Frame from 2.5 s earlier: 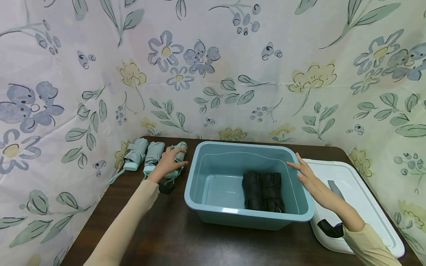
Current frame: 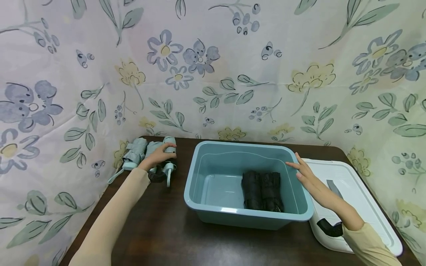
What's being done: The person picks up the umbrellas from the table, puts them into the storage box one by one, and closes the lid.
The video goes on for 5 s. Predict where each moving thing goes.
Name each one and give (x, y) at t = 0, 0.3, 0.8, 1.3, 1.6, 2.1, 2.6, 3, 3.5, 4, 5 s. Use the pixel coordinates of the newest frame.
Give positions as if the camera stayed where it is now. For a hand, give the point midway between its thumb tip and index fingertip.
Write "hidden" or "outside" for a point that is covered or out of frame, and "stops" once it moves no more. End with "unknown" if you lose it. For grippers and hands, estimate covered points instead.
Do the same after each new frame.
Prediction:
light blue folded umbrella: (169, 154) (170, 154) (174, 151) (175, 150) (176, 148) (183, 147) (190, 144) (204, 144) (222, 152) (232, 162) (239, 180)
left hand: (175, 150) (174, 148) (175, 143) (176, 139) (178, 139) (185, 138) (192, 133) (207, 135) (226, 143) (237, 153) (247, 174)

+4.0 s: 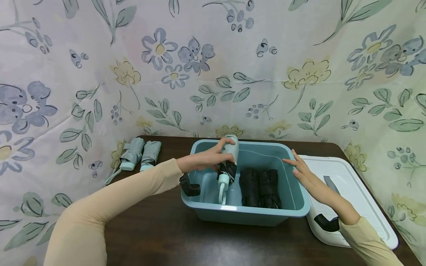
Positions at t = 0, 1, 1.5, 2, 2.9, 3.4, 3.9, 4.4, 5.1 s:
light blue folded umbrella: (228, 160) (235, 178) (235, 183) stops
left hand: (234, 151) (244, 171) (243, 178) (243, 177) (242, 169) (239, 164) (231, 158) (215, 143) (187, 135)

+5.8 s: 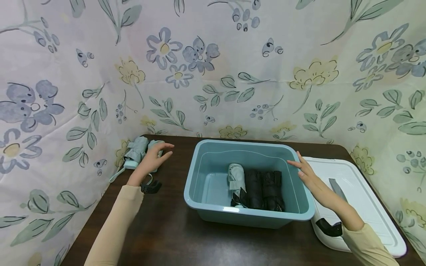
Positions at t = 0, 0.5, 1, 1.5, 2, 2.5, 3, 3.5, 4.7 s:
light blue folded umbrella: (154, 154) (154, 154) (154, 154) (153, 155) (154, 155) (154, 155) (157, 156) (160, 156) (174, 150)
left hand: (172, 149) (166, 154) (163, 155) (162, 151) (162, 153) (161, 150) (162, 147) (164, 145) (178, 135)

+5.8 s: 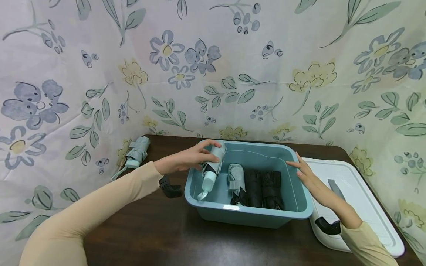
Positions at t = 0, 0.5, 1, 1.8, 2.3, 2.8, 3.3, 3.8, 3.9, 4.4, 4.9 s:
light blue folded umbrella: (213, 165) (220, 171) (224, 177) (228, 183) stops
left hand: (219, 152) (227, 159) (231, 166) (235, 174) (235, 176) (234, 177) (238, 173) (237, 165) (238, 163) (235, 156) (223, 150)

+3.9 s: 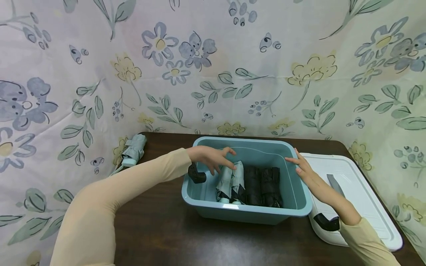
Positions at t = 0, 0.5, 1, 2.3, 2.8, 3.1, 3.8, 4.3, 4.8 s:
left hand: (235, 161) (233, 155) (220, 148) (176, 146) (164, 151) (162, 151) (155, 152) (147, 153) (141, 154)

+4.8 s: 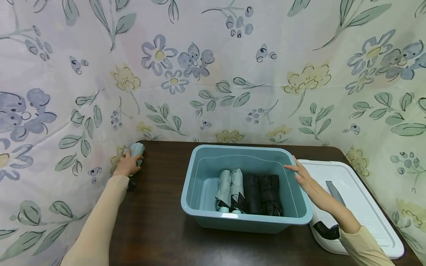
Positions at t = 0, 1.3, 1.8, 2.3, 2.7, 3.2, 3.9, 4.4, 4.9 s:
light blue folded umbrella: (134, 157) (133, 161) (134, 160) (141, 159) (147, 159) (154, 160) (163, 160) (171, 159) (184, 158)
left hand: (139, 162) (138, 160) (139, 155) (141, 151) (145, 150) (153, 149) (166, 148) (177, 146) (193, 148)

